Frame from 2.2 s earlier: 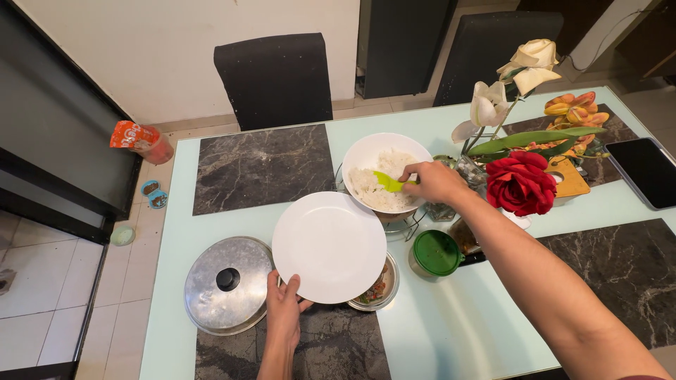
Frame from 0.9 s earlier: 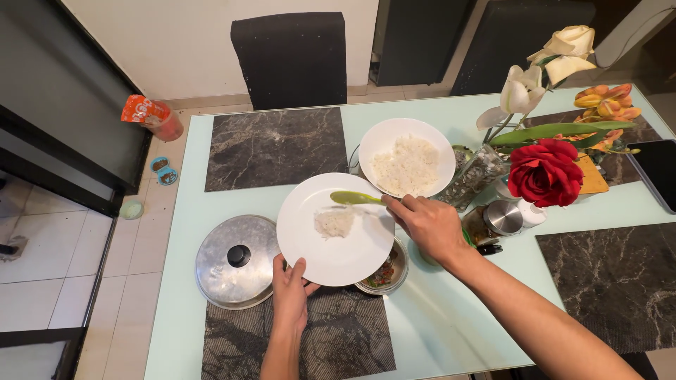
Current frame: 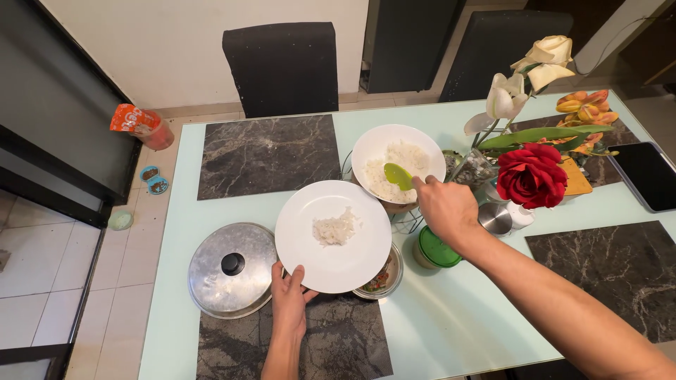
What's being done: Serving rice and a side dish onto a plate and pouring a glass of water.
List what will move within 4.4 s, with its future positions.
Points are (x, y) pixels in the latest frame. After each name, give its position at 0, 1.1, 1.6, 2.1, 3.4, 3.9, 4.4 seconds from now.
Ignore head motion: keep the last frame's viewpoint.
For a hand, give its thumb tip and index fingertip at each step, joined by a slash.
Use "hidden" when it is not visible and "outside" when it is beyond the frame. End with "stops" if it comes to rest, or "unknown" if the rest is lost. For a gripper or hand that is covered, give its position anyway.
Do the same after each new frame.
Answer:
white dinner plate: (333, 236) (333, 236) (333, 238) (335, 239) (328, 265) (320, 270) (307, 270)
lime green rice spoon: (408, 184) (411, 192) (414, 192) (383, 213) (397, 176) (405, 189) (413, 184)
left hand: (299, 267)/(291, 257) (299, 267)/(291, 257) (299, 268)/(291, 258) (300, 271)/(293, 261) (288, 305)/(280, 293) (280, 312)/(273, 297) (268, 313)/(262, 300)
right hand: (430, 194)/(422, 182) (422, 198)/(418, 190) (426, 200)/(420, 190) (405, 227)/(401, 211) (419, 196)/(415, 178) (422, 211)/(422, 194) (427, 207)/(429, 192)

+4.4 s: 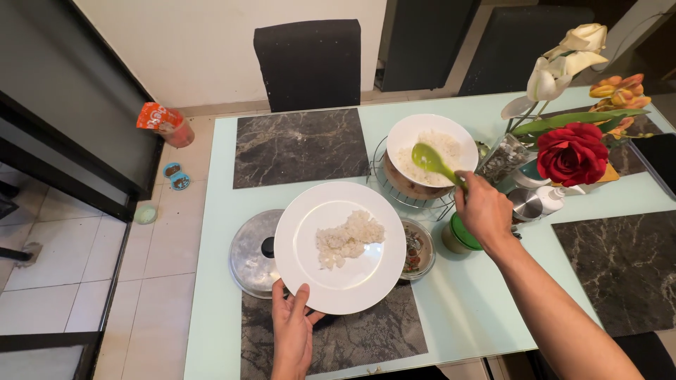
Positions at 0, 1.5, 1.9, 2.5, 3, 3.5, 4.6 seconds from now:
white dinner plate: (340, 248) (184, 309) (253, 263) (344, 219) (352, 213) (333, 253) (320, 285)
lime green rice spoon: (444, 169) (267, 185) (408, 102) (429, 124) (451, 131) (454, 139) (454, 139)
metal pot lid with black knob: (268, 251) (275, 206) (414, 130) (437, 146) stops
small clear glass lid: (414, 250) (414, 250) (414, 250) (414, 250) (414, 250) (414, 250) (422, 277)
left hand: (303, 286)/(296, 275) (172, 357)/(160, 347) (226, 308)/(212, 297) (300, 259)/(292, 250) (304, 260)/(296, 254) (292, 299)/(285, 293) (291, 319)/(283, 315)
right hand: (457, 191)/(459, 177) (279, 204)/(288, 186) (408, 130)/(427, 112) (434, 144)/(448, 129) (463, 141)/(470, 134) (458, 159)/(465, 150) (428, 276)/(436, 270)

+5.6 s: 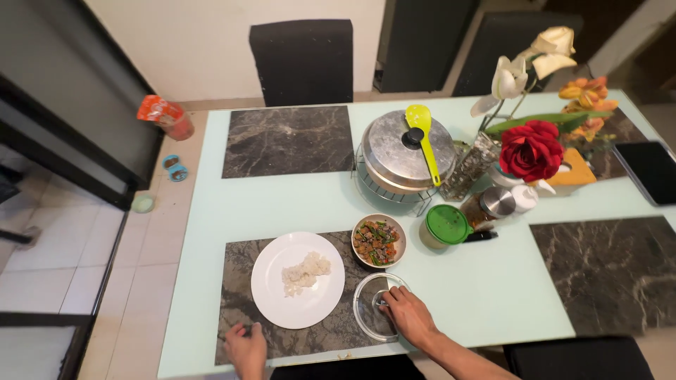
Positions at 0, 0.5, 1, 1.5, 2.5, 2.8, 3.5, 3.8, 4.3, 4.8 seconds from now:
small clear glass lid: (382, 306) (365, 278) stops
left hand: (257, 325)/(239, 326) outside unknown
right hand: (383, 309)/(388, 299) (324, 337)/(326, 327) outside unknown

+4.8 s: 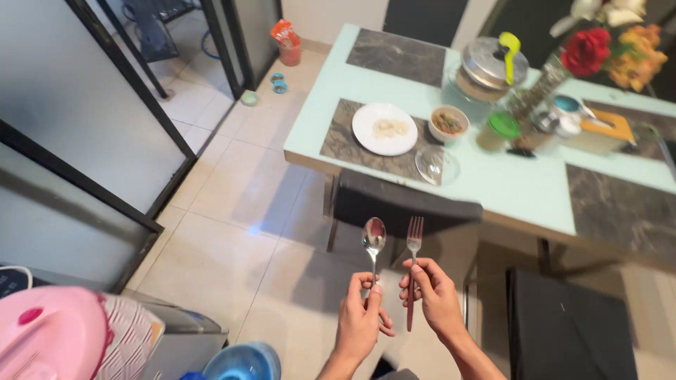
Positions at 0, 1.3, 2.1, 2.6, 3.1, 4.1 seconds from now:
small bowl of stir-fried side dish: (449, 123) (449, 123) (449, 123) (449, 123) (449, 123) (439, 113)
metal spoon: (374, 258) (372, 149) (403, 143) (454, 119) (455, 124) (449, 141)
metal fork: (412, 266) (418, 138) (400, 121) (406, 129) (403, 133) (403, 134)
left hand: (377, 285)/(378, 282) (384, 149)/(384, 152) (419, 140)/(421, 143) (423, 133)/(417, 132) (422, 141)/(410, 137) (421, 143)/(413, 139)
right hand: (415, 265)/(405, 265) (422, 141)/(416, 144) (429, 145)/(423, 144) (468, 116)/(463, 115) (465, 116)/(465, 115) (458, 125)/(451, 131)

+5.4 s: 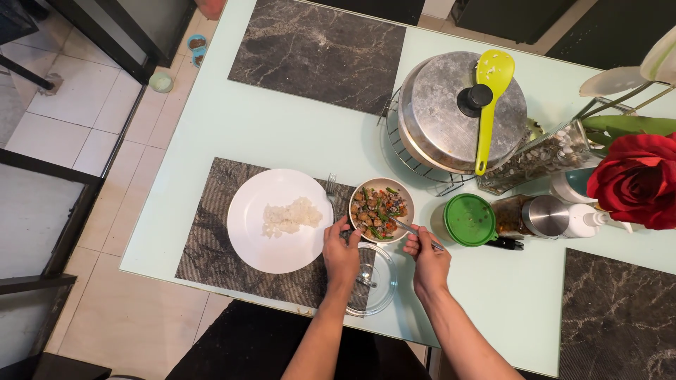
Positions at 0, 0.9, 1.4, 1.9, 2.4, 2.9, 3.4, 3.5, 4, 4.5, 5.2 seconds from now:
metal spoon: (410, 229) (376, 229) (324, 240) (333, 258) (400, 220) (418, 218) (421, 224) (420, 222) (412, 224) (410, 225) (406, 230)
metal fork: (334, 205) (258, 237) (280, 274) (273, 269) (282, 264) (348, 240) (369, 236) (368, 235) (351, 231) (354, 228) (356, 228)
left hand: (359, 233)/(345, 218) (259, 274)/(268, 259) (267, 308)/(278, 295) (264, 310)/(274, 299) (278, 304)/(282, 296) (338, 277)/(336, 265) (359, 269)/(357, 252) (359, 268)/(357, 250) (348, 262)/(344, 242) (348, 259)/(346, 239) (349, 260)/(344, 231)
right hand: (423, 230)/(412, 228) (401, 232)/(389, 231) (348, 246)/(343, 241) (348, 272)/(345, 262) (420, 234)/(413, 228) (426, 233)/(426, 227) (425, 229)/(429, 231) (430, 226)/(430, 231) (432, 222)/(421, 228) stops

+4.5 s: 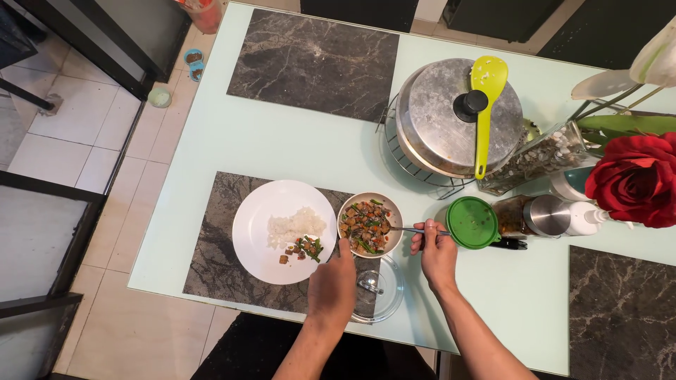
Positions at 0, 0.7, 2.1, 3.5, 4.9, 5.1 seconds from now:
metal spoon: (405, 229) (401, 234) (406, 227) (325, 262) (397, 225) (403, 223)
metal fork: (348, 234) (349, 234) (327, 243) (270, 293) (341, 246) (343, 248)
left hand: (343, 266)/(340, 246) (344, 266)/(339, 238) (308, 268)/(304, 262) (259, 324)/(251, 321) (331, 270)/(326, 266) (336, 263)/(331, 257)
right hand: (431, 222)/(416, 229) (429, 225)/(414, 233) (441, 224)/(422, 227) (343, 281)/(339, 275) (408, 235)/(407, 231) (416, 227)/(410, 226)

